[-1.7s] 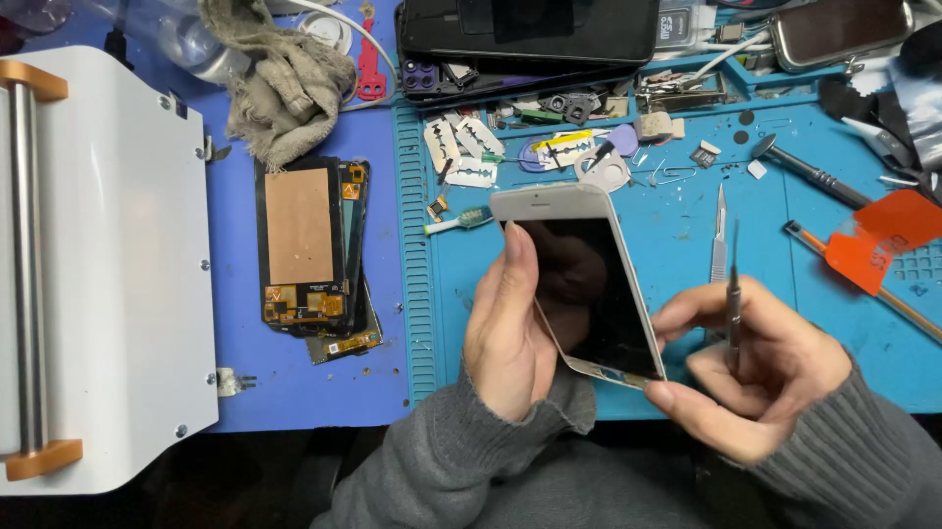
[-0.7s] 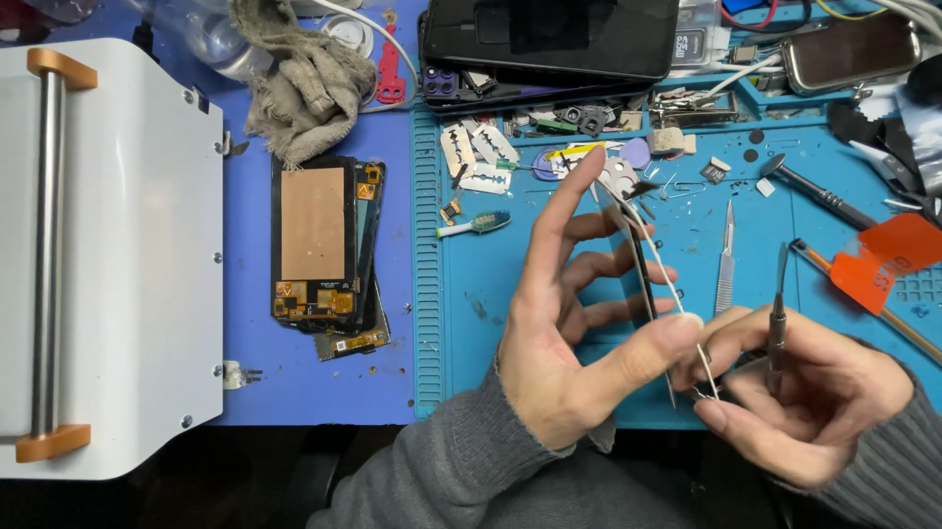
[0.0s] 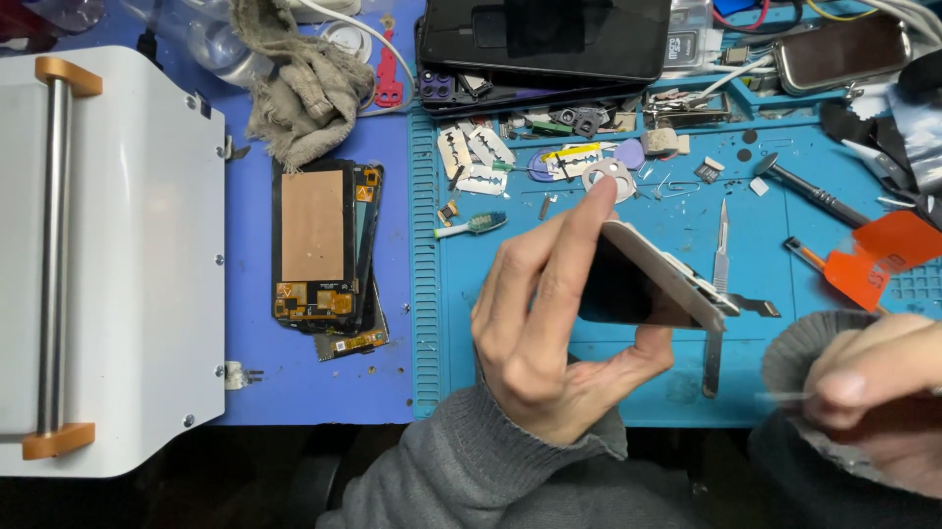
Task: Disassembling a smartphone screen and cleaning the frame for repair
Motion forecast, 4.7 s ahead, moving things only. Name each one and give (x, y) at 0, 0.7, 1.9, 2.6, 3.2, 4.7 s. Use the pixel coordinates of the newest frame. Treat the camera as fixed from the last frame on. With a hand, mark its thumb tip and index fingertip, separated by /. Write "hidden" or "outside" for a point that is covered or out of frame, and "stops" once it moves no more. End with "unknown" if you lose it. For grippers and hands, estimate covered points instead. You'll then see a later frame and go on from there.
white smartphone screen assembly: (640, 279) (655, 277) (623, 296) (719, 333) (732, 334) (660, 288)
metal pry tool with flat blade: (839, 397) (853, 310) (850, 293) (934, 275) outside (941, 298)
left hand: (650, 285)/(599, 200) (624, 278)/(651, 208) (642, 266)/(696, 227) (727, 343)/(746, 249) (741, 348)/(758, 253) (680, 304)/(761, 258)
right hand: (915, 437)/(838, 383) (861, 314)/(906, 305) (851, 276)/(899, 276) (858, 259)/(915, 250) (864, 251)/(916, 243) (762, 298)/(762, 283)

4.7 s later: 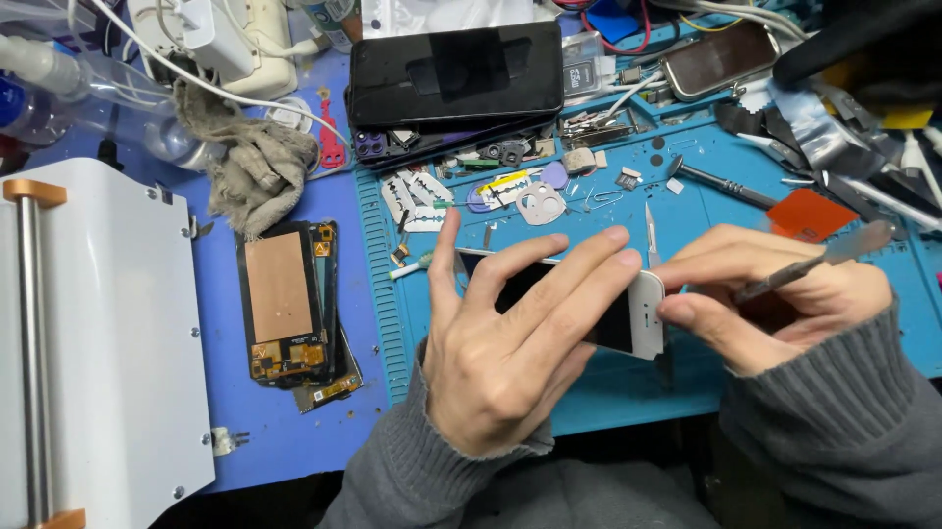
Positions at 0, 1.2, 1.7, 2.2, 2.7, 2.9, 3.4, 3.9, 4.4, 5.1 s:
white smartphone screen assembly: (567, 301) (554, 301) (540, 301) (498, 276) (501, 270) (506, 279) (476, 260) (481, 276) stops
metal pry tool with flat blade: (787, 273) (777, 413) (765, 402) (793, 298) (810, 252) (801, 291) (764, 343) (736, 378) (743, 389) (745, 379)
left hand: (585, 313)/(623, 263) (613, 409)/(500, 190) (600, 430)/(459, 196) (613, 335)/(409, 192) (606, 325)/(422, 175) (608, 331)/(425, 181) (589, 303)/(394, 185) (589, 317)/(401, 204) (586, 311)/(415, 198) (580, 312)/(410, 197)
right hand: (656, 297)/(656, 284) (628, 396)/(622, 358) (639, 395)/(632, 355) (723, 331)/(726, 289) (856, 237)/(816, 211) (737, 271)/(748, 241) (732, 336)/(656, 304) (710, 377)/(656, 335) (705, 371)/(638, 327) (719, 375)/(656, 331)

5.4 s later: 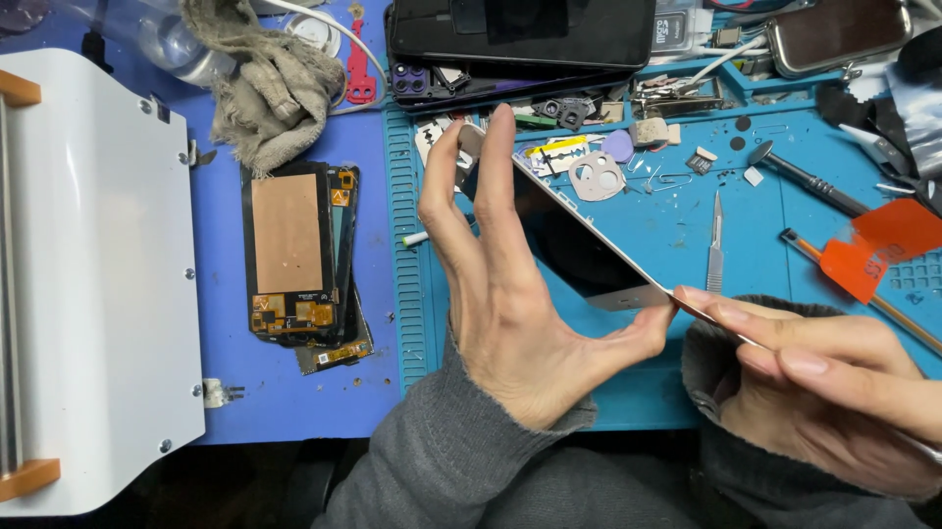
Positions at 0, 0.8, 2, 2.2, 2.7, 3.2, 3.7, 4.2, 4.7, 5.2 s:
white smartphone screen assembly: (567, 232) (562, 234) (555, 233) (557, 237) (550, 240) (551, 247) (559, 251) (565, 257) (574, 255) (589, 254)
metal pry tool with flat blade: (802, 373) (803, 389) (782, 391) (797, 371) (770, 390) (760, 406) (795, 373) (820, 328) (791, 402) (876, 364)
left hand: (669, 284)/(503, 124) (664, 285)/(510, 122) (620, 242)/(530, 144) (632, 250)/(528, 152) (640, 256)/(522, 150) (660, 276)/(522, 145) (646, 270)/(532, 148) (661, 282)/(540, 150) (671, 281)/(541, 136) (681, 297)/(528, 141)
right hand: (770, 359)/(697, 309) (777, 383)/(714, 332) (736, 384)/(717, 328) (748, 340)/(689, 300) (669, 375)/(716, 333) (673, 348)/(708, 335) (699, 336)/(722, 317) (803, 337)/(728, 281) (690, 317)/(694, 314) (770, 313)/(724, 263)

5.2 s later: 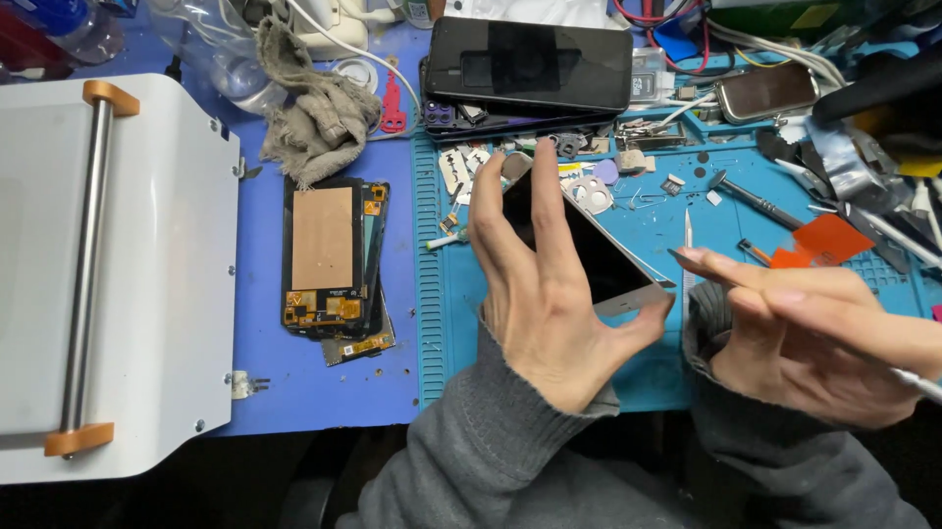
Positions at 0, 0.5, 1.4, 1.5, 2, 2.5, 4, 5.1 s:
metal pry tool with flat blade: (817, 331) (754, 346) (763, 342) (775, 338) (795, 351) (797, 348) (787, 307) (781, 310)
left hand: (662, 283)/(544, 149) (666, 282)/(543, 154) (679, 293)/(514, 167) (683, 293)/(519, 168) (684, 291)/(522, 168) (684, 302)/(527, 172) (688, 312)/(533, 167) (689, 303)/(536, 168)
right hand: (732, 295)/(691, 267) (676, 300)/(689, 296) (662, 321)/(701, 294) (687, 304)/(711, 294) (728, 325)/(679, 284) (707, 310)/(676, 280) (714, 254)/(697, 258) (709, 263)/(706, 286)

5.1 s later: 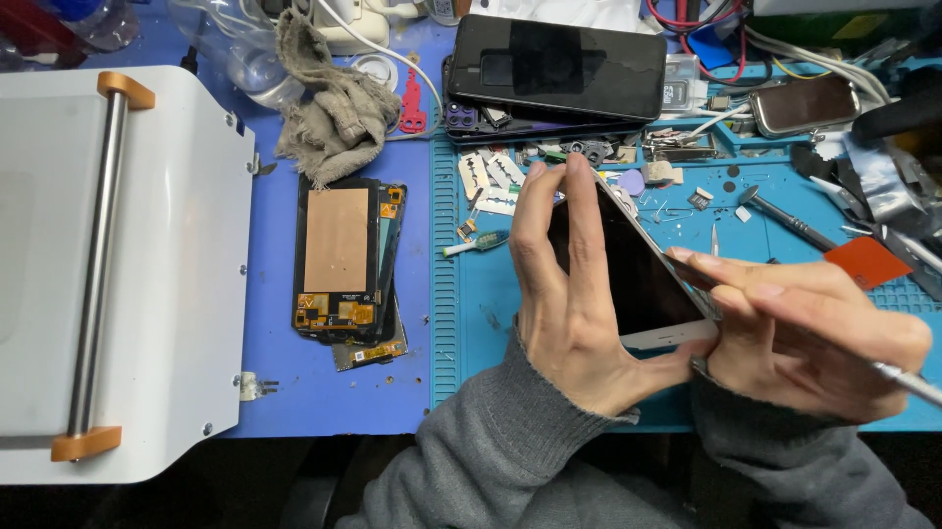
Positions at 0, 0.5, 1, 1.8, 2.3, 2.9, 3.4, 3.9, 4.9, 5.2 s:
white smartphone screen assembly: (630, 264) (633, 266) (637, 267) (637, 267) (637, 268) (649, 270) (634, 268) (637, 265) (643, 275) (642, 278)
metal pry tool with flat blade: (817, 332) (806, 324) (808, 304) (804, 310) (804, 300) (827, 327) (816, 333) (822, 337) (790, 354) (813, 324)
left hand: (722, 319)/(575, 172) (719, 314)/(584, 175) (720, 320)/(596, 174) (719, 307)/(596, 175) (708, 321)/(594, 179) (740, 344)/(595, 174) (729, 309)/(578, 177) (733, 317)/(583, 178) (717, 310)/(606, 182) (727, 339)/(602, 188)
right hand: (743, 278)/(736, 302) (731, 273)/(745, 290) (717, 256)/(741, 267) (709, 260)/(735, 266) (712, 252)/(730, 266) (747, 283)/(707, 250) (755, 281)/(744, 321) (759, 285)/(746, 297) (710, 346)/(730, 293) (720, 277)/(680, 237)

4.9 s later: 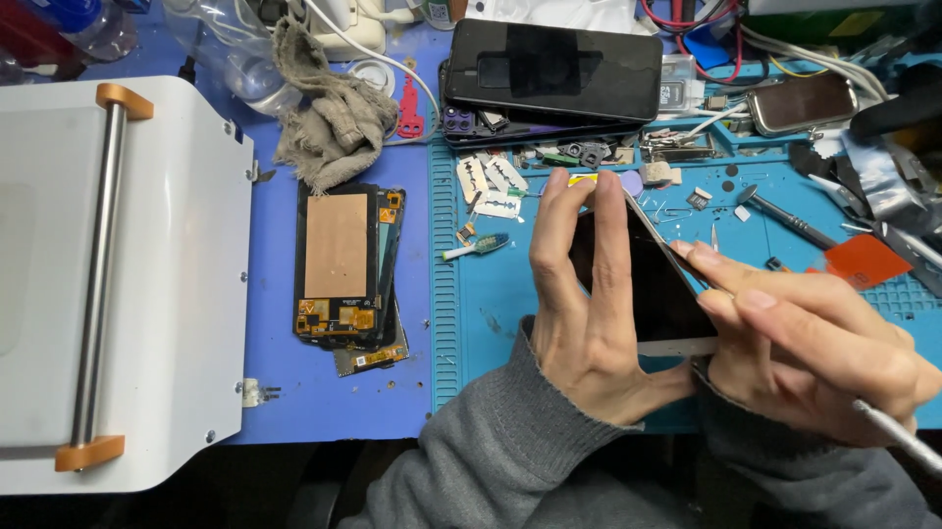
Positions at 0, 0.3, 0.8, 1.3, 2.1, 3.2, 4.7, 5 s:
metal pry tool with flat blade: (795, 353) (817, 324) (827, 309) (825, 309) (824, 311) (818, 326) (824, 326) (885, 308)
left hand: (719, 309)/(606, 186) (730, 339)/(602, 192) (735, 358)/(605, 190) (733, 353)/(599, 192) (740, 361)/(604, 195) (727, 347)/(609, 198) (747, 358)/(622, 212) (745, 371)/(573, 204)
right hand: (715, 347)/(732, 294) (722, 278)/(681, 240) (736, 265)/(701, 232) (733, 272)/(684, 235) (733, 274)/(692, 236) (767, 313)/(695, 260) (802, 262)/(769, 271) (802, 385)/(819, 338)

